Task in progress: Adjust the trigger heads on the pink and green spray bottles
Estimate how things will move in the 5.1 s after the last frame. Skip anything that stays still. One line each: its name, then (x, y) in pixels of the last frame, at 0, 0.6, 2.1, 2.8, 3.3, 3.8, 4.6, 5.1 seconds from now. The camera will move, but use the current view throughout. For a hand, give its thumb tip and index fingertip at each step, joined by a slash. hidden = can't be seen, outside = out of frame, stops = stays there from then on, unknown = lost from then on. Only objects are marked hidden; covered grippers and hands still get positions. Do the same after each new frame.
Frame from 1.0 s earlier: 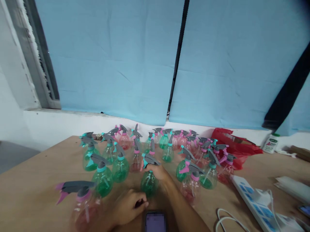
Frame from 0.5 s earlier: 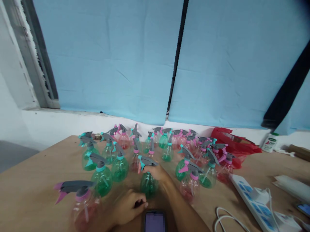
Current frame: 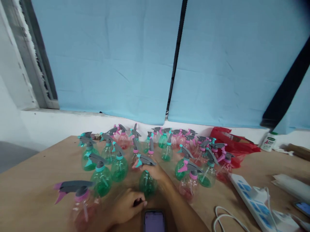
green spray bottle: (148, 179) (165, 157) (167, 160) stops
pink spray bottle: (189, 185) (189, 185) (190, 185) (155, 175) (148, 175) stops
right hand: (141, 167)/(138, 169) (162, 144)/(161, 144) (188, 167)/(179, 163) (151, 158)/(147, 155) (142, 163)/(141, 156) unknown

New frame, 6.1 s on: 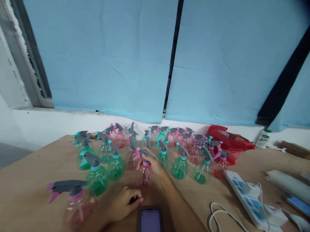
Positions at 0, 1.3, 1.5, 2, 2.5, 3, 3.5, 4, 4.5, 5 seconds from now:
pink spray bottle: (145, 173) (181, 181) stops
green spray bottle: (180, 166) (180, 166) (181, 160) (176, 131) (147, 169) (149, 172) (149, 175) stops
right hand: (142, 156)/(138, 154) (182, 142)/(181, 144) (182, 150)/(184, 153) (189, 131)/(188, 129) (144, 155)/(143, 153) (146, 160)/(142, 156) (147, 162)/(145, 164) stops

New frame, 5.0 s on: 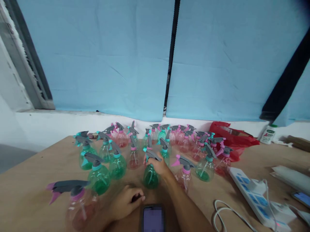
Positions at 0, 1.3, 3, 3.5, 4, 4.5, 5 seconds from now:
green spray bottle: (151, 173) (181, 153) (176, 162) stops
pink spray bottle: (82, 208) (82, 208) (81, 209) (79, 210) (125, 170) (141, 170) (145, 171)
right hand: (148, 161)/(144, 161) (184, 140)/(184, 141) (79, 222)/(72, 198) (80, 214)/(70, 195) (124, 163)/(128, 147) (134, 152)/(137, 148) (136, 157)/(135, 149)

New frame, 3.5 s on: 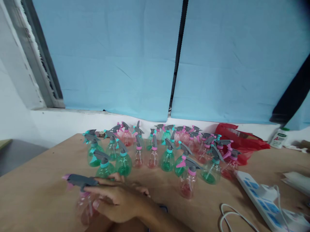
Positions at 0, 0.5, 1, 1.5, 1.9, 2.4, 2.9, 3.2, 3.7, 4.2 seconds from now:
pink spray bottle: (89, 203) (132, 168) (147, 168) (151, 170) (151, 173) stops
right hand: (92, 207)/(83, 189) (132, 161)/(136, 145) (141, 151)/(143, 147) (143, 155)/(142, 148) (144, 158)/(140, 157) (146, 162)/(142, 162) (145, 161)/(141, 162) (145, 162)/(141, 162) (145, 162)/(139, 159) (146, 158)/(143, 154)

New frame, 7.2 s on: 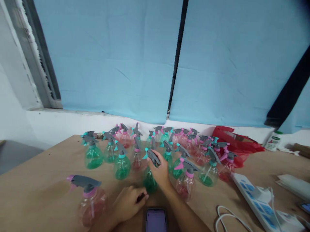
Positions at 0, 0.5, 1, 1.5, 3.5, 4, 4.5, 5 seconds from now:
green spray bottle: (151, 175) (152, 177) (153, 177) (154, 177) (103, 181) (98, 187) (100, 184) (100, 184)
green spray bottle: (122, 165) (122, 165) (122, 165) (122, 165) (122, 165) (122, 165) (119, 166) (138, 172)
right hand: (149, 158)/(150, 151) (150, 165)/(144, 166) (150, 165)/(143, 163) (153, 164)/(147, 162) (99, 163)/(106, 167) (89, 174)/(100, 172) (120, 155)/(116, 152) (137, 157)/(132, 155)

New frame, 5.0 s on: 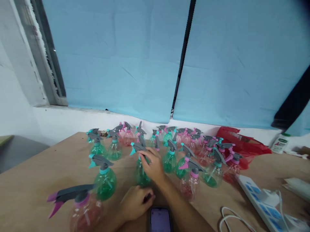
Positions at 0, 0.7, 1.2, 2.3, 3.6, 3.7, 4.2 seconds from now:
green spray bottle: (143, 169) (154, 173) (159, 175) (161, 175) (155, 174) (154, 174) (128, 160)
left hand: (153, 197)/(152, 203) (149, 200)/(146, 204) (147, 199)/(146, 202) stops
right hand: (142, 155)/(137, 153) (150, 160)/(148, 152) (155, 166)/(149, 165) (155, 164)/(150, 164) (153, 161)/(152, 162) (153, 160)/(152, 163) (130, 147)/(134, 153)

